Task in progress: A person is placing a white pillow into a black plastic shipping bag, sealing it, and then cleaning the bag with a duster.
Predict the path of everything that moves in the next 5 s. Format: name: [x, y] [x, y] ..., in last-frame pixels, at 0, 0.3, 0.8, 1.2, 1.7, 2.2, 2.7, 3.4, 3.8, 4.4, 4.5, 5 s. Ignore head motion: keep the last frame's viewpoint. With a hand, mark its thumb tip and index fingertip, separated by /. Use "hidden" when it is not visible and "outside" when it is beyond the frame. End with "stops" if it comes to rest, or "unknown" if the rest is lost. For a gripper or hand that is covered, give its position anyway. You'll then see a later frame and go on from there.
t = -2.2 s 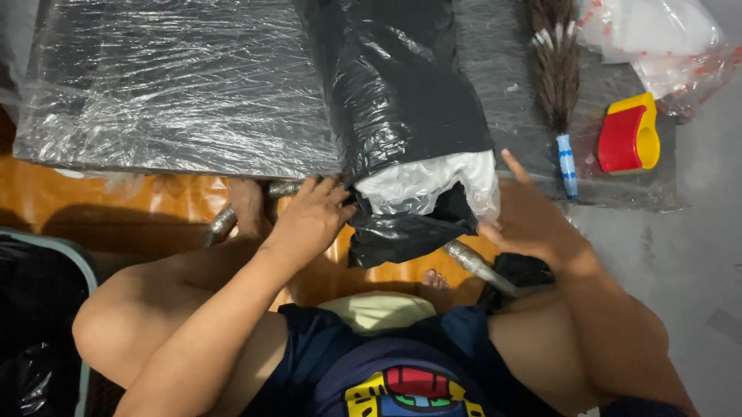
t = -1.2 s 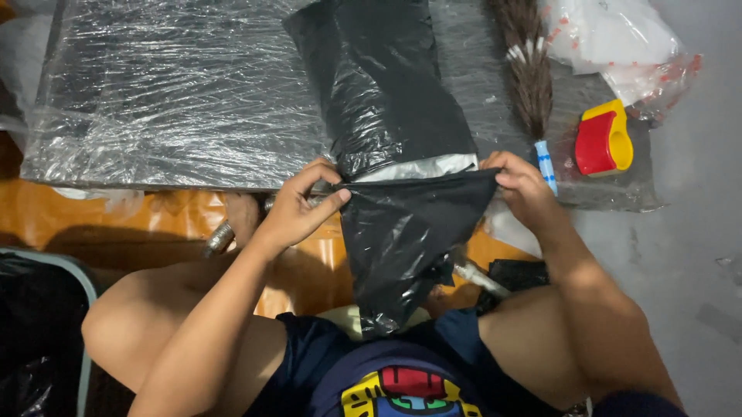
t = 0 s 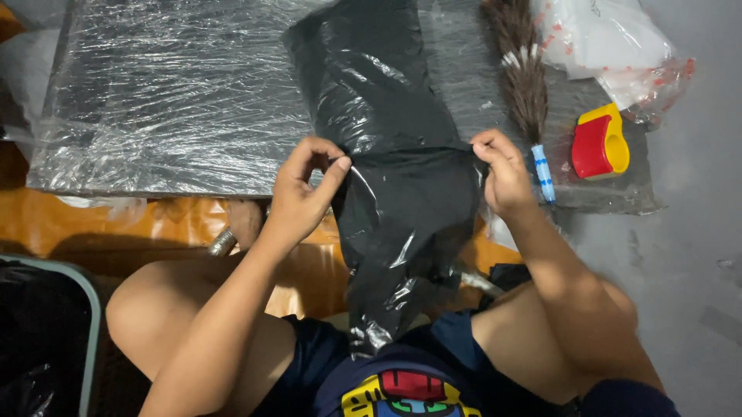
black plastic shipping bag: [394, 160] [394, 161] [396, 166] [395, 169] [396, 168] [425, 151] [399, 156] [384, 145] stops
white pillow: hidden hidden hidden hidden hidden [370, 31] [367, 66] [372, 162] [365, 172] [361, 169] [363, 168] [355, 168]
left hand: [349, 163]/[342, 158] [349, 151]/[333, 149] [349, 175]/[331, 189] [341, 204]/[334, 202] [336, 186]/[335, 200] [320, 107]/[323, 129] [306, 106]/[314, 125] [313, 148]/[314, 160] [309, 146]/[313, 158] [319, 163]/[319, 148] [325, 176]/[321, 155] [326, 158]/[323, 152]
right hand: [481, 144]/[476, 145] [471, 138]/[468, 134] [467, 136]/[460, 147] [470, 155]/[453, 151] [463, 161]/[458, 159] [460, 153]/[456, 153] [457, 140]/[455, 142] [453, 137]/[455, 134] [446, 160]/[446, 143] [445, 157]/[442, 149] [438, 164]/[435, 150] [432, 159]/[431, 154]

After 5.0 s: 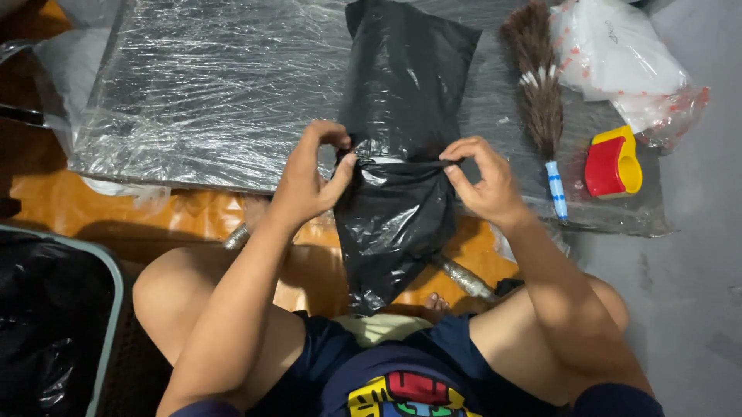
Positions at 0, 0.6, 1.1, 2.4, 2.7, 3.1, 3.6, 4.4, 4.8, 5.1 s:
black plastic shipping bag: [401, 148] [401, 150] [397, 155] [402, 159] [429, 194] [446, 66] [443, 68] [437, 70] [429, 77] [427, 106]
left hand: [351, 156]/[348, 151] [352, 150]/[351, 141] [349, 116]/[341, 119] [342, 133]/[340, 141] [342, 110]/[345, 127] [321, 67]/[337, 67] [388, 113]/[326, 49] [381, 130]/[344, 56] [380, 112]/[339, 49] [384, 106]/[342, 80]
right hand: [449, 164]/[449, 159] [440, 156]/[437, 154] [428, 129]/[439, 128] [460, 140]/[458, 137] [501, 118]/[463, 122] [513, 102]/[481, 90] [504, 110]/[516, 68] [466, 128]/[503, 75] [474, 120]/[495, 77] [484, 116]/[482, 104]

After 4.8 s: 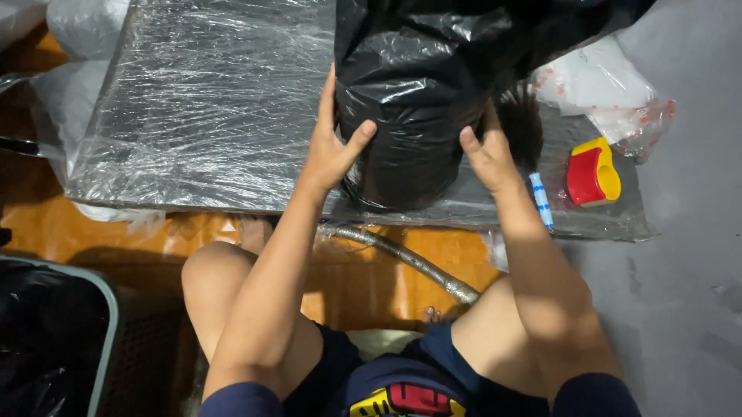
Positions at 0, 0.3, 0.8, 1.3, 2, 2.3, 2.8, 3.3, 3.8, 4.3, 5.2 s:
black plastic shipping bag: [420, 93] [419, 119] [418, 135] [441, 135] [442, 135] [442, 134] [444, 135] [440, 139] [479, 92] [472, 95] [463, 88]
left hand: [375, 124]/[336, 67] [380, 118]/[339, 95] [388, 136]/[347, 134] [444, 165]/[406, 126] [452, 166]/[403, 126] [454, 167]/[402, 129] [450, 165]/[402, 138] [416, 118]/[374, 131] [419, 150]/[371, 54] [418, 190]/[348, 81] [414, 198]/[356, 106]
right hand: [462, 131]/[479, 93] [471, 127]/[469, 117] [461, 130]/[473, 133] [463, 112]/[463, 99] [469, 127]/[463, 126] [460, 126]/[451, 118] [458, 146]/[437, 150] [479, 105]/[481, 129] [522, 145]/[536, 103] [490, 150]/[506, 97] [461, 181]/[475, 136]

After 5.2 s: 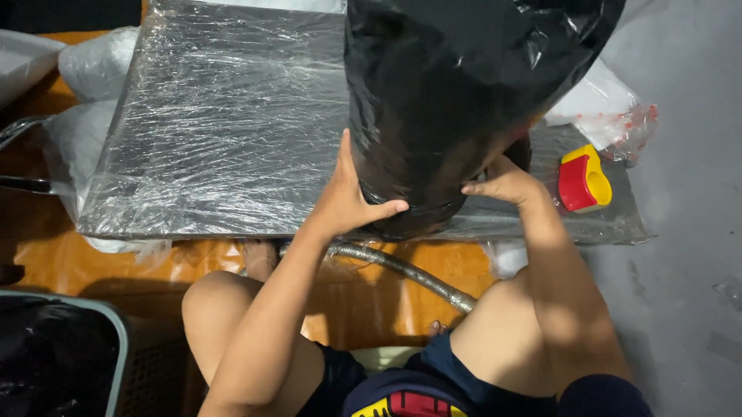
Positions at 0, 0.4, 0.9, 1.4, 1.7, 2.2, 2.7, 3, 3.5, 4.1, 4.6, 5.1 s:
black plastic shipping bag: [446, 104] [454, 104] [435, 101] [427, 107] [422, 109] [420, 113] [414, 117] [412, 145] [424, 150] stops
left hand: [406, 212]/[345, 128] [401, 222]/[343, 132] [415, 195]/[344, 105] [411, 196]/[345, 115] [413, 178]/[349, 105] [414, 137]/[357, 99] [390, 110]/[359, 117] [373, 123]/[351, 144] [435, 186]/[426, 151] [456, 191]/[441, 155] stops
right hand: [452, 192]/[464, 148] [459, 200]/[473, 146] [456, 188]/[462, 160] [458, 186]/[460, 164] [460, 168]/[449, 153] [469, 129]/[473, 113] [464, 116]/[464, 124] [461, 132]/[460, 158] [465, 155]/[464, 144] [471, 148]/[470, 139] [459, 140]/[457, 136] [442, 148]/[444, 140]

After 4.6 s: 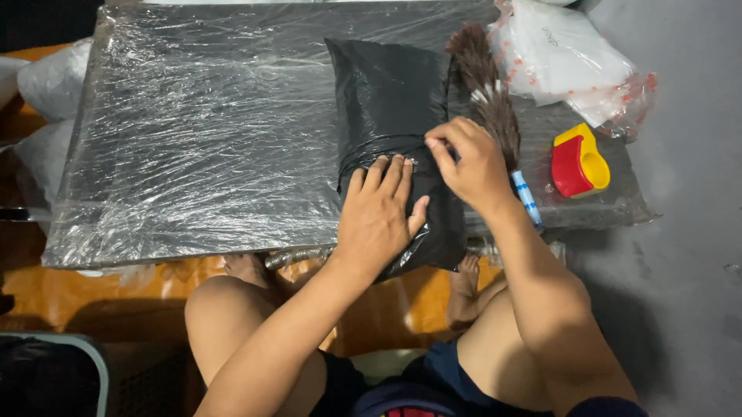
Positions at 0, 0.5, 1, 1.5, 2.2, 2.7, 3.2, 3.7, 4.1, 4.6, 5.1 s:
black plastic shipping bag: [397, 154] [393, 153] [394, 154] [394, 154] [395, 162] [388, 98] [400, 101] [399, 103] [395, 98] [383, 119] [387, 154]
left hand: [429, 198]/[408, 161] [429, 198]/[408, 159] [430, 197]/[410, 168] [427, 197]/[405, 172] [377, 126]/[341, 143] [365, 185]/[305, 98] [386, 195]/[314, 107] [389, 196]/[310, 111] [362, 174]/[321, 122] [342, 131]/[323, 139] [365, 151]/[326, 151]
right hand: [432, 143]/[428, 138] [413, 153]/[414, 145] [411, 150]/[417, 149] [428, 157]/[438, 133] [410, 105]/[433, 122] [407, 174]/[478, 85] [409, 178]/[456, 104] [422, 180]/[447, 111] [430, 181]/[448, 114] [425, 119]/[449, 116] [422, 142]/[445, 152]

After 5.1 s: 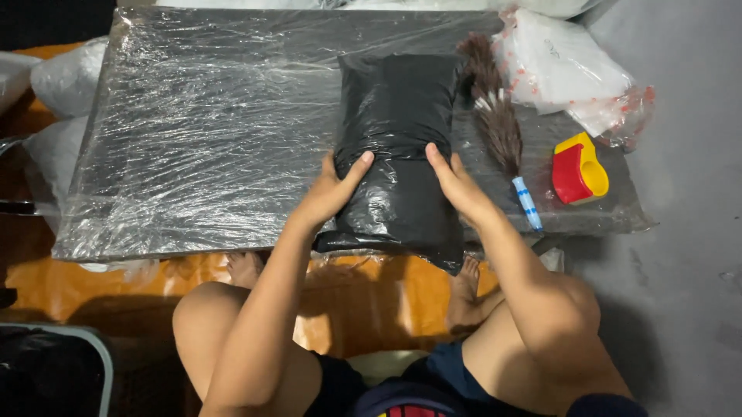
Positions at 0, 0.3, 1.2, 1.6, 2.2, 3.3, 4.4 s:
black plastic shipping bag: [397, 156] [389, 150] [374, 159] [361, 162] [348, 166] stops
feather duster with blue handle: [499, 130] [499, 130] [494, 125] [508, 110] [374, 173] [425, 120] [502, 114]
left hand: [375, 154]/[335, 153] [362, 137]/[324, 140] [348, 160]/[345, 125] [359, 165]/[345, 134] [232, 113]/[238, 112] [253, 120]/[251, 125] [266, 126]/[259, 132]
right hand: [430, 146]/[453, 157] [399, 171]/[434, 142] [501, 168]/[523, 155] [524, 159]/[535, 158] [460, 216]/[457, 203] [481, 192]/[488, 184] [513, 171]/[528, 176]

